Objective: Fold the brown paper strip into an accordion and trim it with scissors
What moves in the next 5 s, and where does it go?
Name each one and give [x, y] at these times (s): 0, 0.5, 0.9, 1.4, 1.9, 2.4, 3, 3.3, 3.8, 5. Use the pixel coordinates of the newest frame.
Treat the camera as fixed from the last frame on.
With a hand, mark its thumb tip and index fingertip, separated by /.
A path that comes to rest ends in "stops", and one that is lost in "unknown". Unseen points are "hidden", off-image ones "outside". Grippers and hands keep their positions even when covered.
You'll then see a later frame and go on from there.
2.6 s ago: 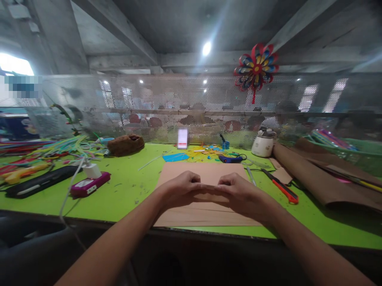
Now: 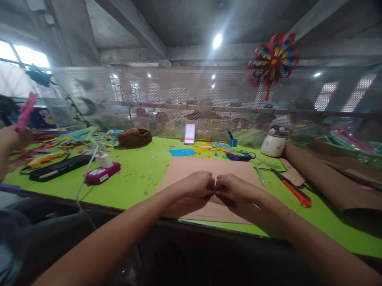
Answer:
brown accordion-folded paper strip: [215, 190] [214, 193] [215, 193] [217, 194] [218, 193] [218, 193] [218, 193] [217, 193] [220, 190] [219, 177]
left hand: [214, 192]/[210, 194] [214, 190]/[210, 194] [215, 195]/[210, 197] [208, 192]/[209, 195] [204, 193]/[210, 194] [203, 194]/[208, 196] [206, 194]/[206, 195] [203, 194]/[205, 195] [217, 186]/[212, 191] [216, 180]/[215, 181]
right hand: [220, 193]/[220, 196] [220, 195]/[221, 198] [220, 194]/[222, 198] [227, 196]/[231, 199] [235, 198]/[234, 201] [236, 199]/[232, 202] [231, 199]/[232, 201] [231, 201]/[230, 204] [232, 201]/[228, 201] [221, 176]/[228, 186]

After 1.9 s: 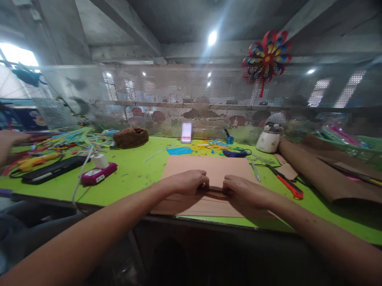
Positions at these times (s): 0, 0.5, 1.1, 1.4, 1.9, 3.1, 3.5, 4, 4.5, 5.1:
brown accordion-folded paper strip: [215, 189] [215, 189] [214, 189] [213, 190] [217, 186] [215, 174] [215, 175] [213, 177] [214, 181] [214, 183]
left hand: [201, 190]/[207, 191] [200, 191]/[205, 192] [203, 191]/[203, 192] [200, 191]/[203, 192] [214, 183]/[209, 187] [213, 177]/[212, 178] [210, 179]/[211, 182] [212, 180]/[212, 182] [215, 183]/[213, 184] [204, 183]/[203, 183]
right hand: [232, 194]/[230, 196] [232, 194]/[229, 197] [227, 194]/[228, 197] [227, 196]/[226, 199] [229, 196]/[224, 196] [217, 173]/[224, 183] [217, 182]/[219, 184] [218, 181]/[214, 182] [218, 182]/[216, 187] [220, 182]/[227, 190]

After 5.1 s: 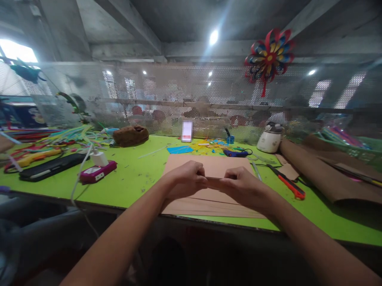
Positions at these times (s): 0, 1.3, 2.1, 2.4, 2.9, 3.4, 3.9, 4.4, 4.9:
brown accordion-folded paper strip: [214, 182] [223, 168] [218, 175] [208, 180] [213, 185] [213, 186] [215, 186] stops
left hand: [204, 182]/[203, 182] [206, 174]/[207, 178] [210, 179]/[214, 181] [209, 166]/[210, 171] [211, 186]/[210, 186] [212, 186]/[210, 187] [204, 186]/[205, 190] [203, 187]/[207, 191] [206, 190]/[209, 191]

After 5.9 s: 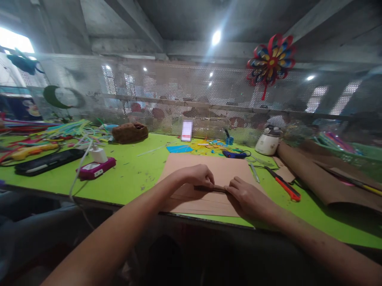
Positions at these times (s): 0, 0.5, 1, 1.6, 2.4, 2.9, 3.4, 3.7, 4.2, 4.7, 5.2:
brown accordion-folded paper strip: [215, 189] [220, 190] [214, 183] [215, 184] [214, 181] [215, 171] [222, 174] [221, 178] [226, 169] [220, 174] [220, 175]
left hand: [211, 187]/[213, 187] [212, 192]/[211, 190] [213, 185]/[212, 186] [215, 185]/[211, 188] [209, 181]/[206, 183] [210, 170]/[204, 176] [215, 172]/[219, 178] [218, 174]/[225, 184] [224, 175]/[224, 182] [224, 180]/[226, 181] [214, 160]/[213, 155]
right hand: [231, 194]/[228, 196] [235, 191]/[224, 187] [216, 185]/[215, 186] [217, 187]/[217, 190] [221, 184]/[223, 190] [230, 176]/[220, 159] [225, 183]/[216, 164] [226, 177]/[222, 175] [221, 168]/[226, 173] [219, 168]/[217, 168] [217, 172]/[212, 172]

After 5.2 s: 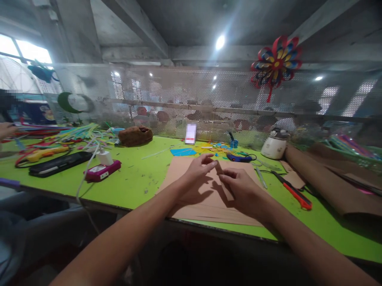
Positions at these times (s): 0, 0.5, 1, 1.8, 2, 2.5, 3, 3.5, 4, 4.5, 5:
brown accordion-folded paper strip: [223, 180] [219, 183] [218, 190] [220, 193] [221, 193] [223, 194] [224, 196] [227, 196] [222, 191] [221, 195] [221, 194]
left hand: [218, 164]/[216, 158] [218, 185]/[220, 188] [219, 192]/[215, 196] [221, 194]/[217, 197] [221, 195]/[217, 198] [221, 196]/[216, 196] [220, 196]/[215, 198] [215, 194]/[216, 198] [219, 196]/[215, 196] [215, 196]/[215, 199] [211, 195]/[213, 200]
right hand: [220, 177]/[215, 177] [220, 190]/[215, 194] [219, 195]/[219, 199] [223, 196]/[221, 203] [223, 196]/[222, 203] [226, 196]/[227, 203] [230, 196]/[234, 202] [240, 199]/[240, 205] [229, 197]/[230, 201] [228, 198]/[231, 202] [234, 199]/[236, 203]

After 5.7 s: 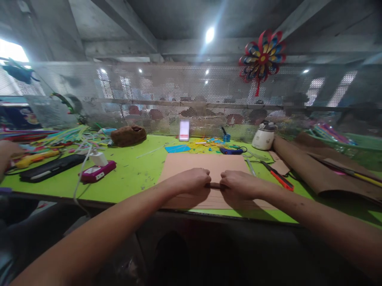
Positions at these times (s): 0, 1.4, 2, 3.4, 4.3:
brown accordion-folded paper strip: [215, 185] [214, 186] [211, 169] [212, 170] [214, 160]
left hand: [207, 187]/[205, 189] [198, 183]/[201, 186] [203, 178]/[209, 179] unknown
right hand: [222, 187]/[225, 191] [234, 185]/[225, 175] [222, 161]/[217, 158] [217, 162]/[214, 153] [215, 160]/[218, 147]

